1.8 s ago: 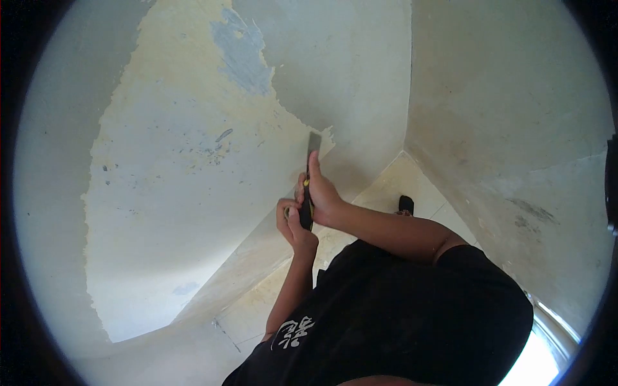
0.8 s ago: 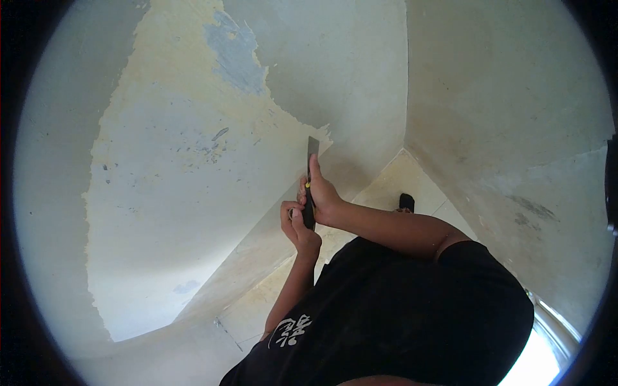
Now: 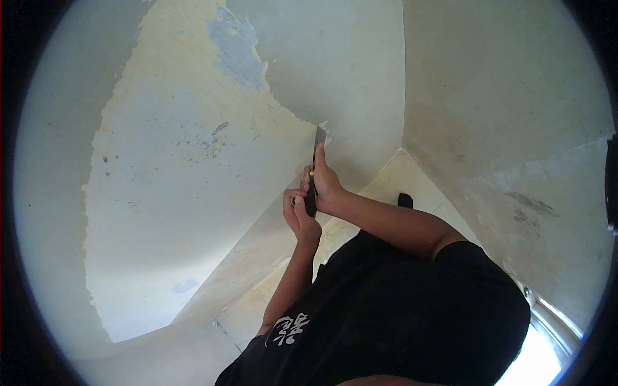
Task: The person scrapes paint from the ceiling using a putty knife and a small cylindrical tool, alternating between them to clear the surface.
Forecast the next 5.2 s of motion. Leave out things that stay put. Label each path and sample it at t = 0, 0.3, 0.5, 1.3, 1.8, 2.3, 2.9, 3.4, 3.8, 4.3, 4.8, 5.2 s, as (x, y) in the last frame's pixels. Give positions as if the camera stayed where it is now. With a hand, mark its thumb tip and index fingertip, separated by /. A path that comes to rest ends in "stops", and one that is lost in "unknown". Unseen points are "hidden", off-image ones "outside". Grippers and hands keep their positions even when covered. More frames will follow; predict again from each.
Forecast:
putty knife with black and yellow handle: (314, 169) (313, 170) (308, 178) (310, 174) (318, 159) (312, 171) (321, 145) (321, 146) (321, 143) (313, 138) (312, 136) (304, 104)
small cylindrical tool: (293, 203) (293, 203) (295, 213) (293, 209) (293, 189) (294, 204) (327, 180) (324, 222) hidden hidden hidden hidden
left hand: (295, 195)/(305, 198) (297, 197)/(305, 197) (298, 207)/(306, 203) (302, 197)/(302, 201) (303, 179)/(303, 184) (304, 192)/(302, 194) (338, 173)/(333, 169) (324, 217)/(324, 223) (318, 256)/(319, 265) (315, 253)/(316, 261) (316, 261)/(317, 269) (313, 262)/(313, 270)
right hand: (323, 144)/(311, 177) (323, 145)/(311, 177) (316, 151)/(307, 183) (320, 146)/(308, 177) (332, 135)/(313, 165) (322, 143)/(307, 177) (317, 139)/(331, 156) (317, 142)/(338, 160) (316, 141)/(337, 154) (312, 133)/(330, 150) (310, 130)/(329, 153) (303, 78)/(325, 122)

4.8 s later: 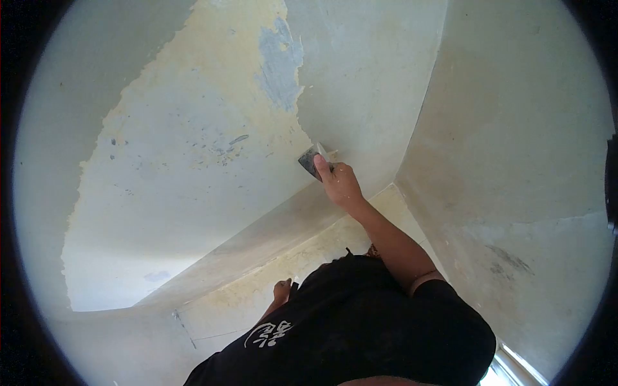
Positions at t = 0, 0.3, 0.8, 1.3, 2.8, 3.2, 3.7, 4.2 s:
putty knife with black and yellow handle: (316, 162) (319, 133) (374, 203) (394, 231) (317, 164) stops
left hand: (290, 278)/(289, 286) (287, 278)/(285, 286) (284, 285)/(281, 289) (293, 247)/(292, 255) (321, 170)/(330, 178) stops
right hand: (315, 156)/(328, 181) (324, 108)/(335, 156) (419, 292)/(427, 288) (398, 216)/(394, 231) (318, 162)/(327, 174) stops

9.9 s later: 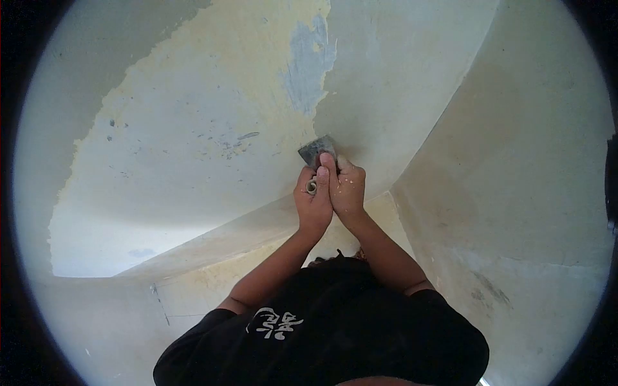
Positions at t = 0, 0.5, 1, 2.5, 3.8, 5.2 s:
putty knife with black and yellow handle: (321, 154) (320, 157) (317, 157) (323, 157) (321, 194) (305, 176)
small cylindrical tool: (311, 186) (313, 187) (309, 188) (317, 188) (267, 231) (273, 215)
left hand: (322, 168)/(326, 180) (323, 167)/(329, 176) (319, 169)/(327, 179) (328, 172)/(330, 177) (280, 224)/(284, 216) (282, 218)/(282, 204)
right hand: (322, 157)/(329, 168) (322, 157)/(330, 170) (319, 159)/(326, 169) (325, 160)/(335, 170) (316, 192)/(333, 167) (292, 175)/(309, 146)

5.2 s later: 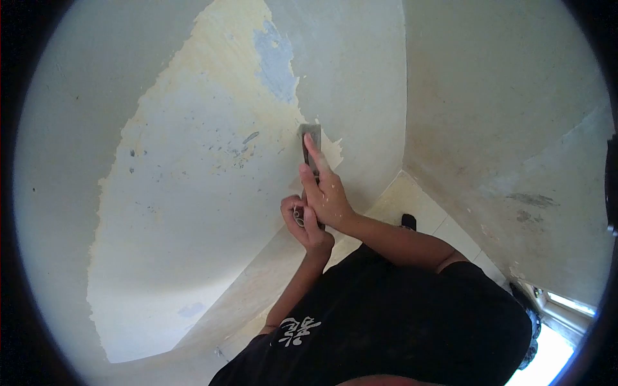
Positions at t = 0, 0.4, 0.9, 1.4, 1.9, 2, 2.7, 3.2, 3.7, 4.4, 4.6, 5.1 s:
small cylindrical tool: (298, 215) (301, 223) (299, 220) (295, 221) (295, 217) (295, 216) (294, 228) (294, 226) (291, 221) (296, 225) (297, 223) (298, 214)
right hand: (301, 172)/(305, 143) (299, 172)/(305, 142) (298, 169)/(305, 138) (297, 169)/(305, 137) (295, 158)/(306, 127) (296, 160)/(307, 128) (291, 166)/(300, 137) (292, 166)/(303, 133) (291, 162)/(301, 132) (292, 170)/(299, 141) (292, 169)/(300, 138) (291, 162)/(299, 132)

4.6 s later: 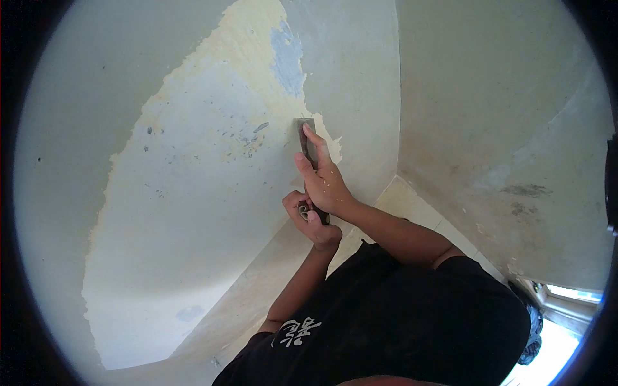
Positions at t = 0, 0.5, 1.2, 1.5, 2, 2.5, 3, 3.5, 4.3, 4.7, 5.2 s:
putty knife with black and yellow handle: (312, 161) (312, 156) (311, 163) (310, 164) (311, 165) (312, 166) (316, 166) (410, 202) (422, 191) (352, 82) (325, 138)
small cylindrical tool: (303, 210) (305, 201) (307, 207) (309, 205) (311, 209) (310, 207) (312, 206) (322, 242) (329, 265) (325, 279) (317, 283)
left hand: (310, 211)/(305, 195) (313, 202)/(308, 189) (312, 207)/(308, 192) (312, 206)/(308, 187) (315, 205)/(308, 189) (318, 208)/(310, 193) (318, 202)/(309, 187) (346, 241)/(335, 243) (332, 258)/(332, 259) (327, 267)/(329, 273) (314, 268)/(319, 276)
right hand: (300, 157)/(307, 131) (300, 151)/(306, 125) (300, 161)/(307, 125) (306, 166)/(306, 124) (308, 164)/(309, 122) (309, 171)/(308, 129) (312, 164)/(313, 123) (409, 208)/(403, 194) (416, 188)/(419, 177) (344, 98)/(347, 74) (324, 151)/(323, 126)

